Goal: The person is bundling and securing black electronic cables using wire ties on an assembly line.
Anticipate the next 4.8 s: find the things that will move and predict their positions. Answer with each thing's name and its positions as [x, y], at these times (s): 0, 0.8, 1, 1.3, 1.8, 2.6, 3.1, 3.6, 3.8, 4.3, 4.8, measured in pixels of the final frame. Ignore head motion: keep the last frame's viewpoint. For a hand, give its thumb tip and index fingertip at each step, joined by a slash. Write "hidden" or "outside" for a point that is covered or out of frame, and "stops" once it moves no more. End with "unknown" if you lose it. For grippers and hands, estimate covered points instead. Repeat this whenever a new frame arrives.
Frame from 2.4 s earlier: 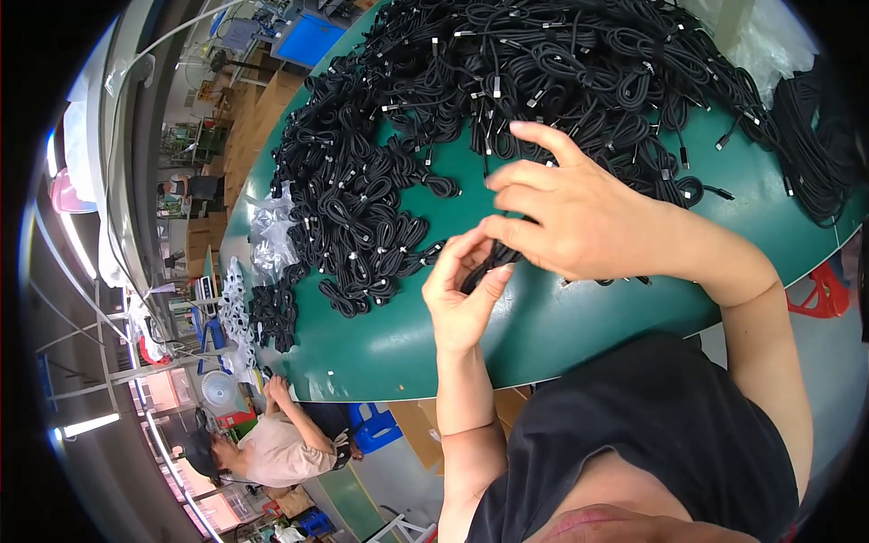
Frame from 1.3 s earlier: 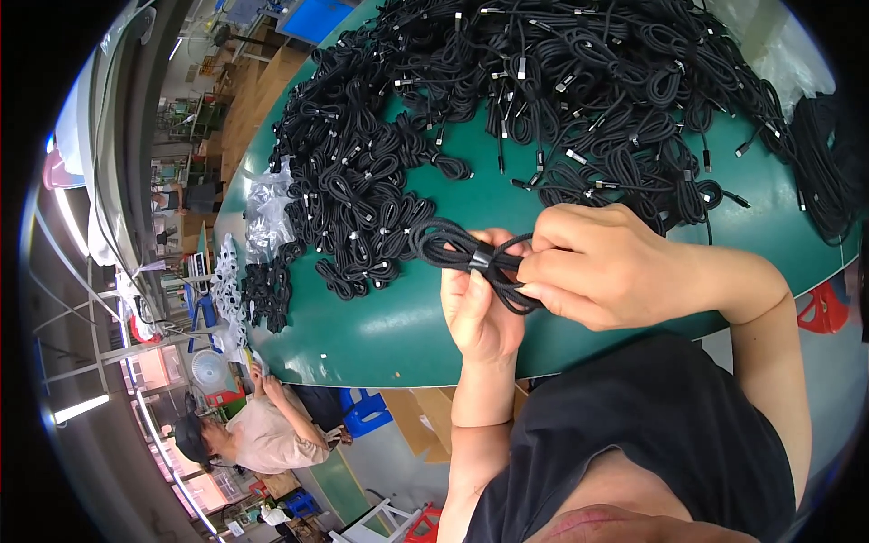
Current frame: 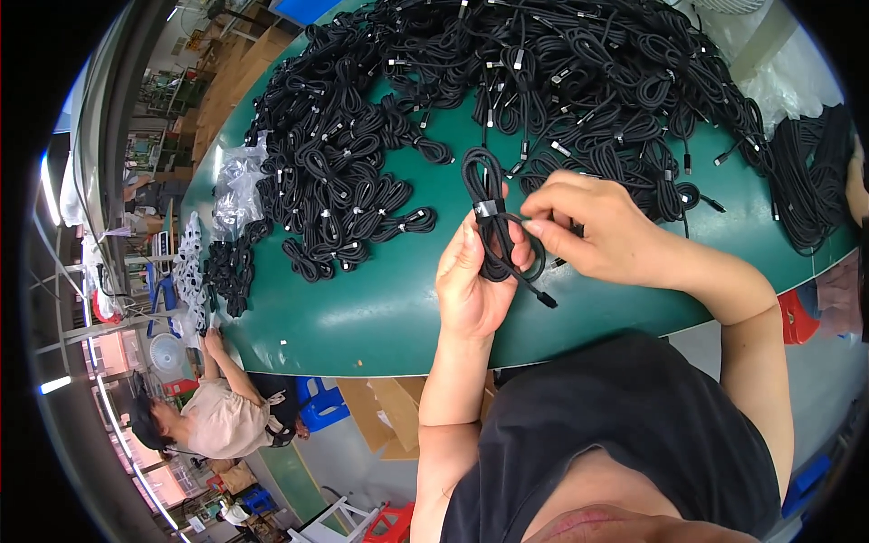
coiled black cable: [492, 213] [509, 230] [511, 233] [488, 210] [530, 231] [506, 224] [523, 222] [529, 229] [518, 229] [546, 247] [515, 238]
left hand: [466, 232]/[498, 188] [518, 236]/[496, 200] [521, 237]/[506, 202] [477, 232]/[494, 198] [503, 245]/[556, 211] [487, 234]/[523, 210] [515, 238]/[543, 213] [534, 243]/[550, 217] [519, 244]/[538, 226] [534, 246]/[570, 255] [519, 253]/[536, 261]
right hand: [545, 228]/[533, 210] [549, 228]/[534, 211] [548, 223]/[530, 209] [552, 242]/[552, 235] [513, 146]/[512, 147] [549, 199]/[543, 185] [525, 189]/[523, 185] [531, 186]/[530, 171] [532, 192]/[521, 160] [512, 206]/[537, 206] [518, 178]/[514, 173]

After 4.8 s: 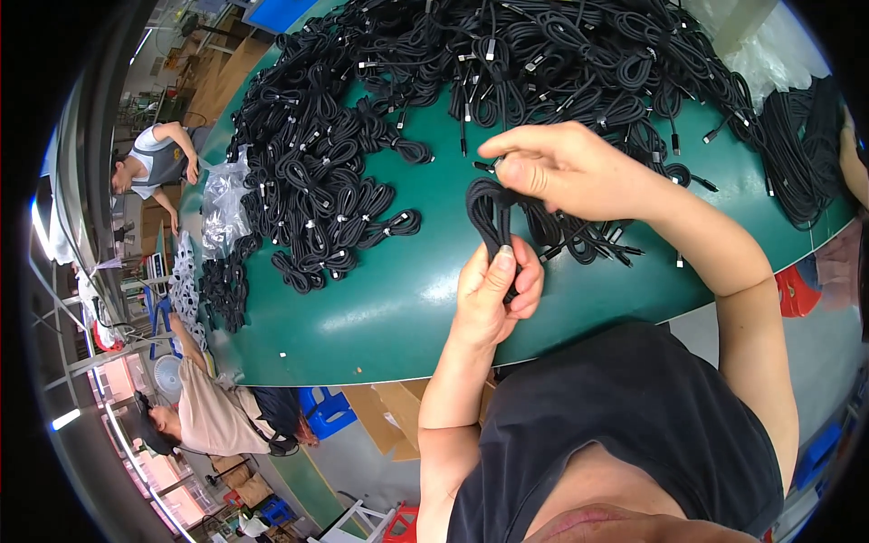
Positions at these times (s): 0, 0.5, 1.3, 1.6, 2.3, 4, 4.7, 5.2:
coiled black cable: [498, 238] [454, 226] [554, 264] [531, 303] [497, 266] [483, 304] [480, 240] [484, 223]
left hand: [504, 253]/[522, 258] [448, 233]/[478, 242] [550, 285]/[558, 300] [552, 273]/[553, 290] [501, 283]/[515, 283] [501, 349]/[502, 349] [523, 261]/[511, 273] [407, 221]/[459, 223]
right hand: [495, 176]/[492, 170] [523, 215]/[516, 209] [514, 241]/[492, 231] [528, 285]/[516, 269] [538, 272]/[551, 265] [507, 305]/[509, 304] [519, 235]/[474, 229] [506, 174]/[480, 187]

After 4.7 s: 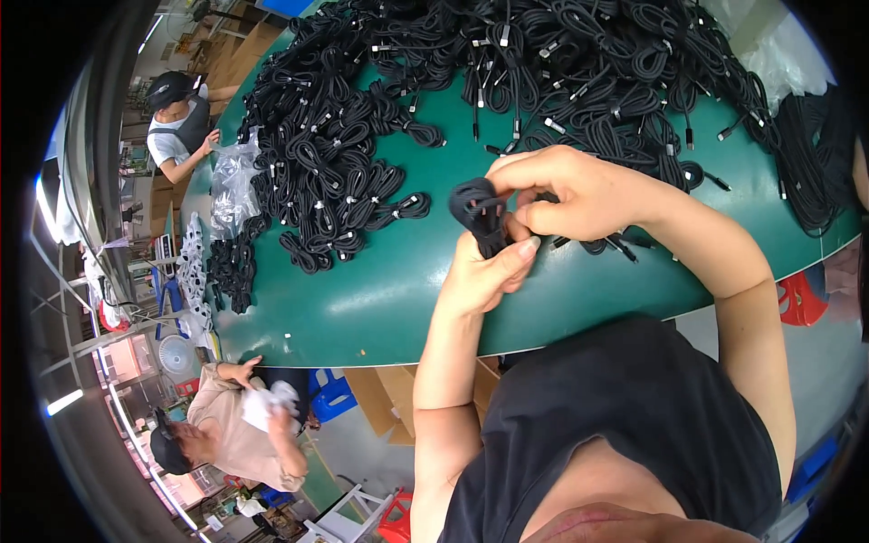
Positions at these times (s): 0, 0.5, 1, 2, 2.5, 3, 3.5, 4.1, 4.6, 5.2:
coiled black cable: [486, 225] [492, 208] [509, 184] [488, 178] [503, 179] [363, 180] hidden hidden hidden hidden
coiled black cable: hidden hidden hidden hidden hidden [551, 195] [491, 204] [439, 200] [458, 206] [475, 206]
left hand: [530, 248]/[518, 260] [413, 204]/[466, 207] [487, 203]/[489, 188] [471, 201]/[493, 171] [481, 206]/[480, 173] [381, 195]/[396, 169] [472, 211]/[497, 195] [413, 211]/[434, 177] [441, 216]/[461, 188] [465, 211]/[484, 192]
right hand: [526, 221]/[480, 214] [515, 158]/[489, 172] [511, 121]/[493, 120] [504, 181]/[507, 172] [508, 146]/[506, 143] [540, 196]/[555, 179] [519, 206]/[507, 180] [512, 203]/[491, 175] [508, 224]/[502, 219] [511, 235]/[509, 230]

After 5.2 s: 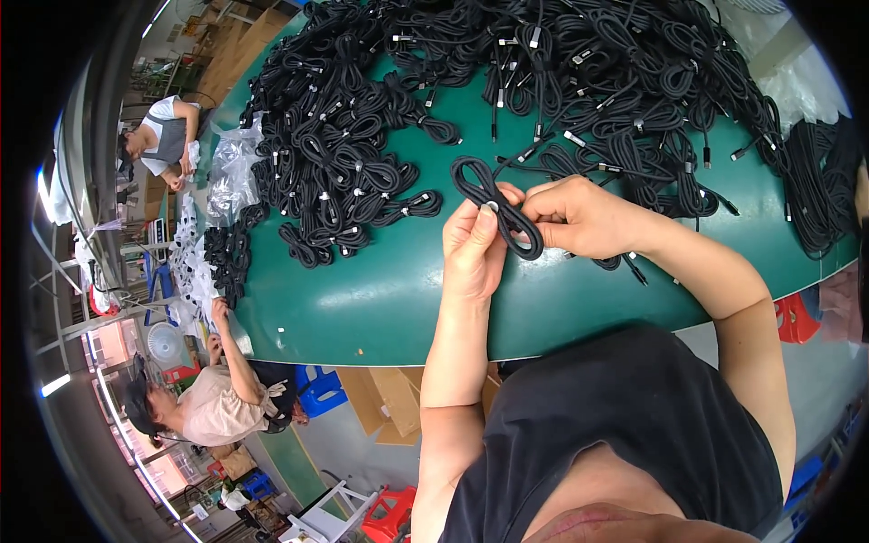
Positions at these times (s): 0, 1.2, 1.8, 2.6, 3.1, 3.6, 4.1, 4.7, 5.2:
coiled black cable: [497, 208] [524, 187] [538, 213] [528, 199] [523, 198] [517, 201] [531, 206] [548, 214] [531, 224]
left hand: [488, 212]/[507, 194] [484, 203]/[507, 177] [528, 214]/[538, 205] [525, 208]/[527, 193] [517, 205]/[518, 190] [504, 203]/[510, 187] [508, 204]/[528, 191] [506, 199]/[555, 234] [473, 192]/[517, 220]
right hand: [530, 240]/[528, 234] [539, 164]/[526, 140] [539, 198]/[529, 173] [542, 183]/[547, 183] [535, 186]/[541, 193] [522, 177]/[536, 193] [538, 194]/[510, 161] [532, 150]/[544, 187] [533, 175]/[536, 201]

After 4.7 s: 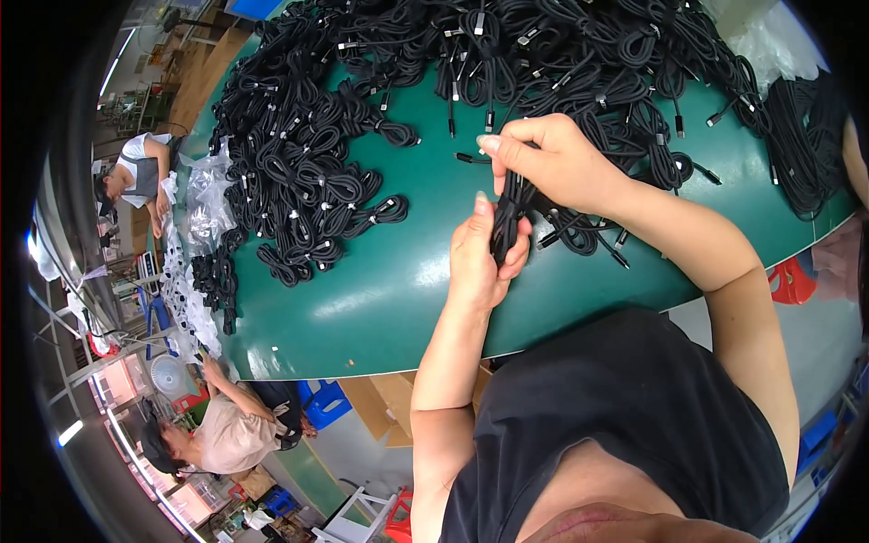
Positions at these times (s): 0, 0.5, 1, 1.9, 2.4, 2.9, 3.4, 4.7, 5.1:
coiled black cable: [512, 208] [497, 220] [514, 209] [504, 188] [519, 210] [506, 223] [305, 250] [353, 302] [353, 302]
coiled black cable: hidden hidden [570, 228] [570, 228] [570, 228] [570, 228] [558, 210] [500, 236] [504, 237]
left hand: [468, 197]/[524, 226] [435, 193]/[485, 215] [465, 199]/[538, 209] [434, 206]/[471, 176] [477, 201]/[529, 212] [472, 222]/[524, 211] [333, 248]/[368, 201] [503, 245]/[480, 222] [512, 243]/[487, 224]
right hand: [485, 144]/[505, 180] [488, 170]/[499, 196] [490, 150]/[509, 184] [509, 116]/[506, 159] [501, 150]/[521, 171] [482, 155]/[480, 159] [575, 238]/[591, 222] [542, 263]/[548, 254] [549, 260]/[554, 247]

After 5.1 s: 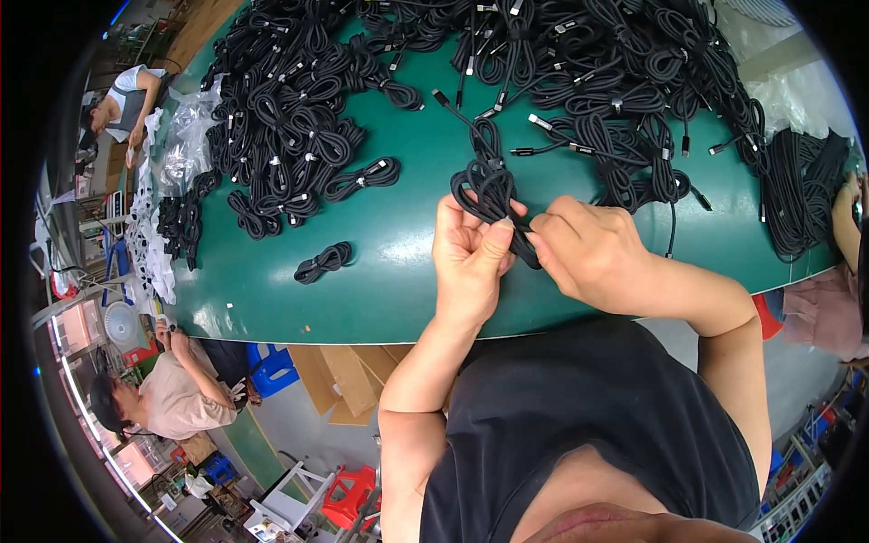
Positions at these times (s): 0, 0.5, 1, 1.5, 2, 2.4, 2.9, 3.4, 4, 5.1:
coiled black cable: [500, 213] [507, 223] [537, 226] [533, 203] [457, 197] [472, 204] [509, 220] [509, 214] [519, 203] [525, 217]
left hand: [506, 222]/[483, 199] [498, 218]/[484, 193] [511, 238]/[541, 230] [453, 253]/[498, 176] [457, 204]/[458, 172] [479, 212]/[478, 182] [501, 235]/[522, 199] [523, 235]/[510, 188] [521, 233]/[506, 176] [488, 231]/[486, 207]
right hand: [539, 247]/[547, 234] [538, 244]/[544, 192] [528, 193]/[530, 172] [532, 120]/[540, 173] [540, 225]/[540, 201] [538, 234]/[539, 215] [544, 204]/[535, 141] [540, 201]/[530, 151] [548, 197]/[516, 140] [572, 191]/[539, 162]

